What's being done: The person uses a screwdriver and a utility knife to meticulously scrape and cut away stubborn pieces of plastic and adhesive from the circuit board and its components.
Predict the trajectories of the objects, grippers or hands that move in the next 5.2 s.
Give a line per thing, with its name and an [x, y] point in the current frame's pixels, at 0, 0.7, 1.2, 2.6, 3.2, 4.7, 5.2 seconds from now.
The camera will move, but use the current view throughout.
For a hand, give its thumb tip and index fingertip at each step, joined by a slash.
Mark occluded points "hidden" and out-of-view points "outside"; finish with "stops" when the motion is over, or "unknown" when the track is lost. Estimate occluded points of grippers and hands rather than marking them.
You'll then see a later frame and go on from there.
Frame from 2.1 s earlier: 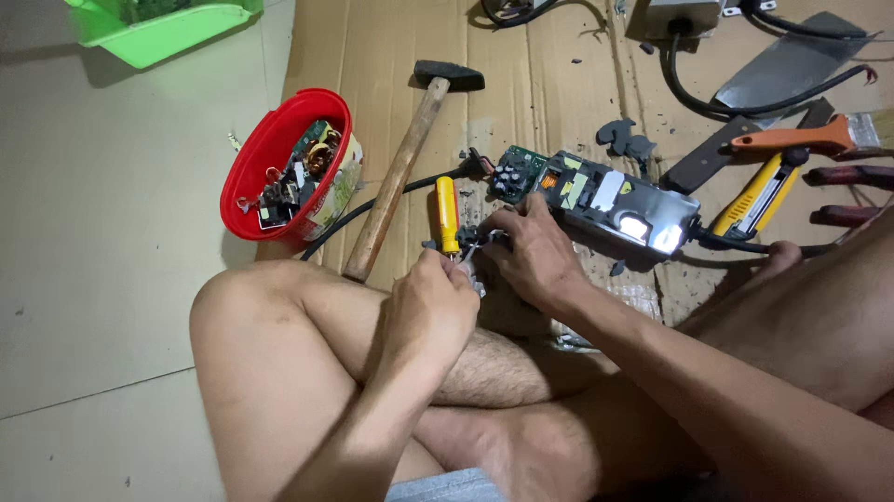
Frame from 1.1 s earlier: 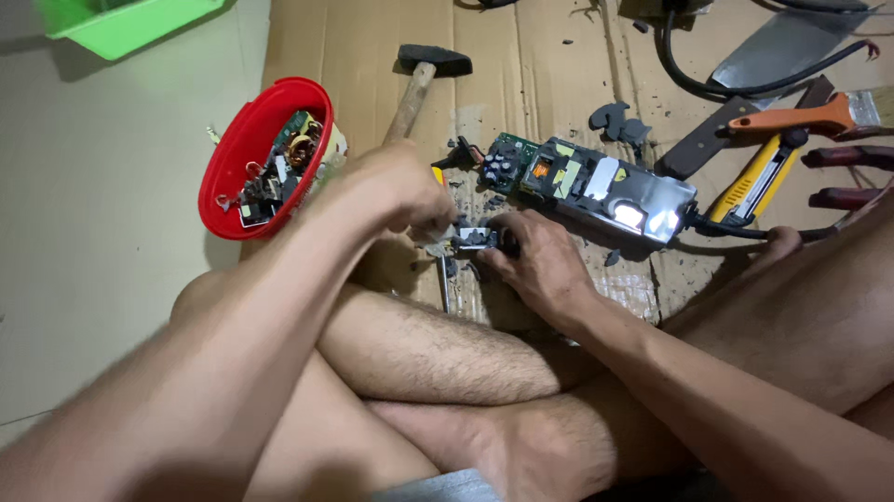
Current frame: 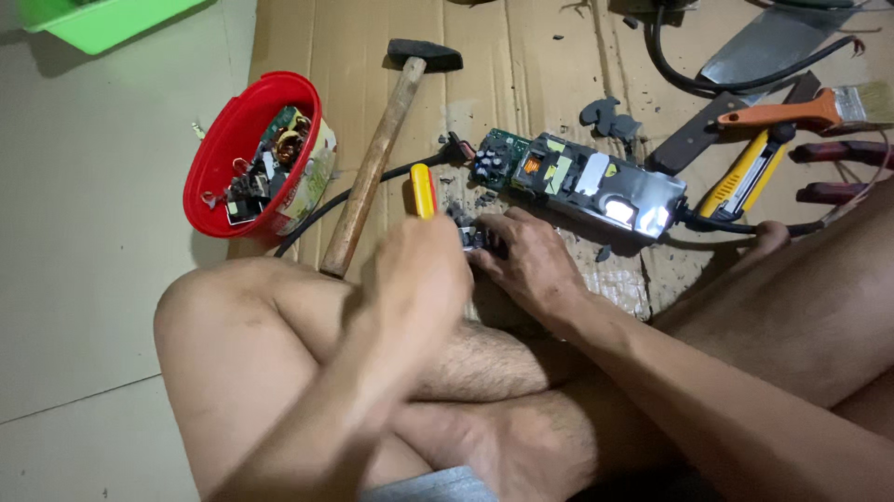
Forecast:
yellow-handled metal cutting pliers: hidden [412, 239] [436, 235] [424, 243] hidden hidden [437, 263]
small slotted metal heat sink: [475, 238] [463, 242] [466, 239] [454, 243] hidden [458, 246] [457, 238]
left hand: [445, 265]/[438, 256] [414, 222]/[397, 212] [447, 214]/[435, 208] [422, 234]/[420, 251] [444, 232]/[449, 245] [435, 277]/[418, 266] [425, 267]/[418, 252]
right hand: [474, 253]/[477, 224] [474, 257]/[476, 223] [475, 258]/[476, 227] [465, 262]/[471, 231] [471, 268]/[479, 240] [464, 265]/[464, 232] [458, 263]/[468, 236]

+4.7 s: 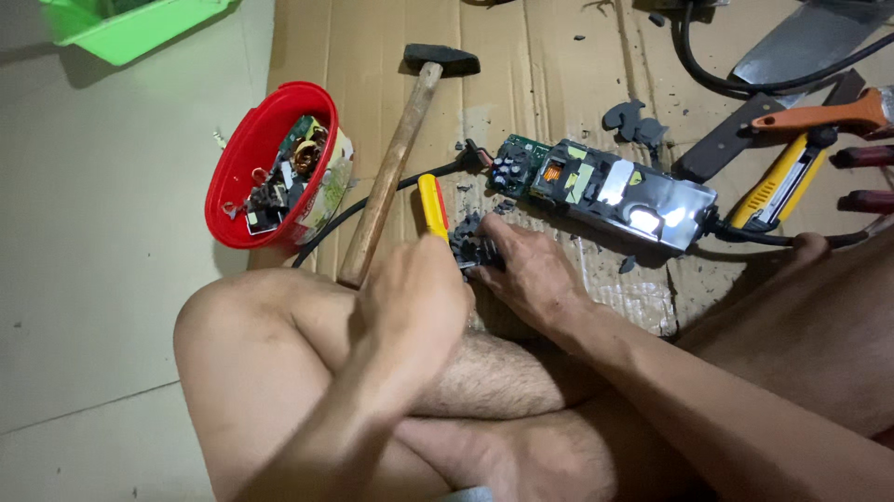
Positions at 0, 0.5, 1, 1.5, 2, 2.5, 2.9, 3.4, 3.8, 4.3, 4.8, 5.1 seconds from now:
yellow-handled metal cutting pliers: hidden [457, 273] [447, 277] [446, 284] [443, 292] [441, 288] [436, 289] [451, 298] [470, 293] [486, 292] [501, 291] [490, 281]
small slotted metal heat sink: [478, 252] [477, 244] [486, 251] [486, 268] [484, 268] [476, 265] [475, 269] [481, 254] [490, 249] [490, 250] [519, 251] [533, 246]
left hand: [455, 289]/[437, 275] [445, 277]/[438, 260] [434, 264]/[441, 263] [452, 273]/[450, 269] [454, 271]/[430, 256] [431, 257]/[442, 269] [432, 269]/[427, 272] [440, 288]/[444, 288] [457, 293]/[459, 297] [468, 294]/[462, 288] [490, 302]/[490, 293] [481, 294]/[478, 278]
right hand: [484, 272]/[484, 238] [478, 270]/[488, 242] [479, 278]/[491, 239] [482, 293]/[490, 251] [507, 278]/[504, 264] [506, 275]/[504, 267] [508, 282]/[509, 276] [504, 261]/[500, 260] [508, 258]/[501, 261] [515, 260]/[505, 249] [496, 277]/[512, 239] [515, 268]/[573, 243]

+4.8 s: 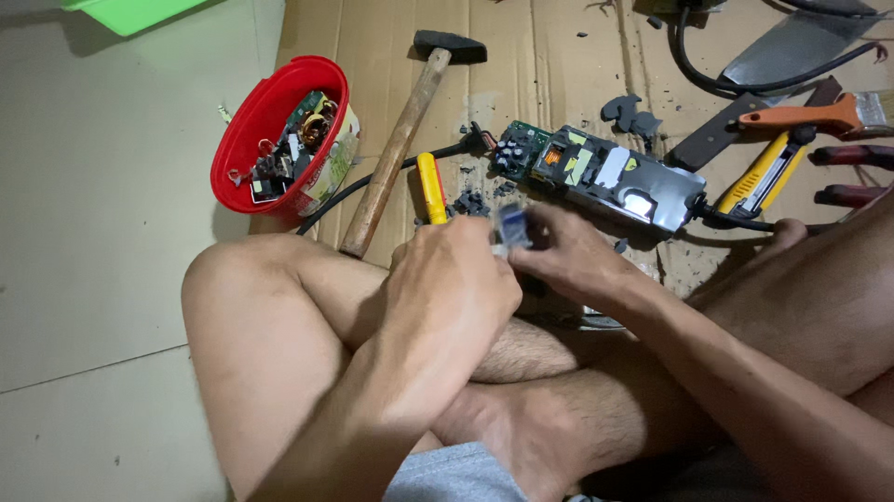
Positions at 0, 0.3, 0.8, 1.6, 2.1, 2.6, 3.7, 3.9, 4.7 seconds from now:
yellow-handled metal cutting pliers: [499, 252] [488, 244] [496, 244] [513, 240] hidden hidden [477, 245] [472, 241] [445, 230]
small slotted metal heat sink: [513, 227] [527, 222] [524, 234] [526, 234] [536, 234] [516, 226] [499, 224] [493, 209] [499, 239]
left hand: [489, 260]/[487, 257] [480, 253]/[476, 243] [479, 239]/[484, 247] [508, 244]/[502, 248] [526, 260]/[516, 251] [531, 272]/[535, 281] [466, 234]/[480, 249] [463, 232]/[469, 236] [435, 218]/[450, 231]
right hand: [491, 250]/[506, 218] [509, 241]/[564, 221] [549, 250]/[550, 242] [540, 258]/[544, 246] [541, 261]/[542, 257] [548, 249]/[538, 251] [510, 225]/[521, 218] [506, 215]/[521, 217] [325, 85]/[331, 52]

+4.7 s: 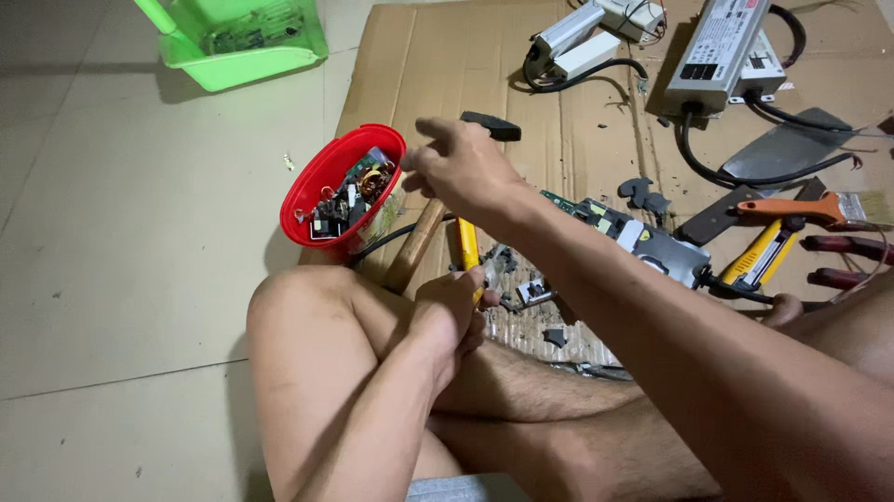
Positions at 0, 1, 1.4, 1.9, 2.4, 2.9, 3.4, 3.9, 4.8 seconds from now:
yellow-handled metal cutting pliers: [486, 279] [549, 294] [553, 294] [545, 292] [556, 297] [555, 302] [554, 306] [544, 306] hidden
small slotted metal heat sink: [534, 291] [553, 287] [549, 288] [546, 286] [552, 287] [550, 287] [549, 287] [547, 301] hidden
left hand: [479, 268]/[490, 280] [544, 287]/[544, 302] [549, 285]/[548, 300] [539, 300]/[540, 310] [553, 292]/[550, 301] [562, 315]/[561, 324] [548, 312]/[544, 324] [536, 292]/[540, 296] [536, 304]/[534, 308]
right hand: [412, 154]/[415, 130] [568, 308]/[561, 303] [563, 310]/[558, 305] [559, 304]/[554, 300] [567, 305]/[559, 297] [573, 310]/[572, 309] [568, 310]/[567, 314] [566, 296]/[558, 300] [560, 299]/[563, 297]

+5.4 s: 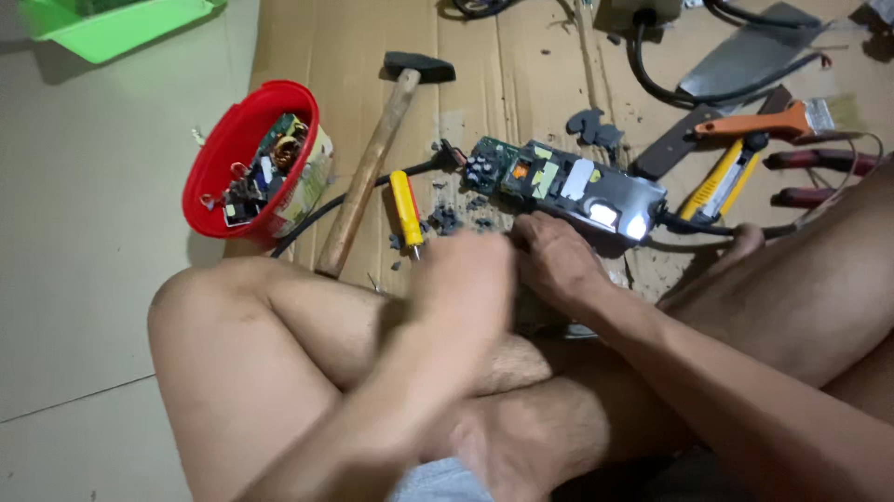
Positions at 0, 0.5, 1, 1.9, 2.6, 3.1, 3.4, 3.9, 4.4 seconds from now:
yellow-handled metal cutting pliers: hidden [472, 272] [469, 273] [463, 275] [494, 268] [481, 268] [485, 260] [464, 276] [458, 276]
small slotted metal heat sink: hidden [491, 259] [490, 256] [488, 251] [498, 247] [497, 254] [501, 249] [506, 228] [499, 230]
left hand: [484, 277]/[492, 285] [465, 280]/[474, 287] [510, 292]/[513, 299] [447, 273]/[454, 261] [483, 269]/[485, 268] [475, 256]/[468, 274] [478, 258]/[474, 261] [462, 274]/[460, 270] [457, 274]/[453, 270]
right hand: [517, 259]/[519, 248] [507, 260]/[518, 253] [517, 268]/[521, 258] [514, 253]/[521, 246] [508, 263]/[518, 258] [507, 280]/[518, 267] [507, 270]/[512, 274] [526, 261]/[514, 265] [523, 260]/[522, 267]

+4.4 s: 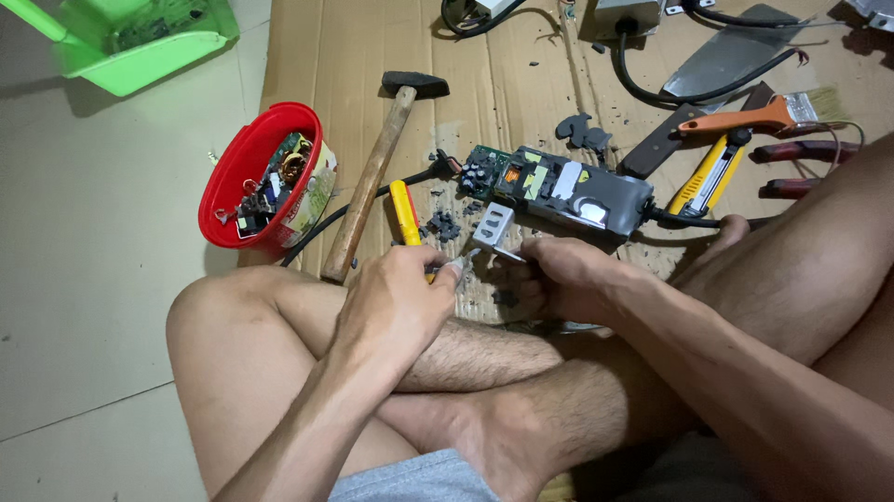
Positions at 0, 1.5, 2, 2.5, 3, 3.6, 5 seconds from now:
yellow-handled metal cutting pliers: [453, 269] [469, 238] [467, 225] [470, 217] [474, 233] [467, 236] [432, 215]
left hand: [450, 265]/[448, 264] [454, 224]/[467, 230] [460, 223]/[450, 230] [470, 216]/[466, 221] [467, 236]/[462, 240] [470, 234]/[472, 242] [424, 207]/[429, 204]
right hand: [517, 255]/[516, 261] [511, 264]/[513, 265] [505, 248]/[510, 252] [503, 255]/[514, 266] [505, 258]/[519, 267] [515, 258]/[512, 265] [508, 247]/[495, 246]

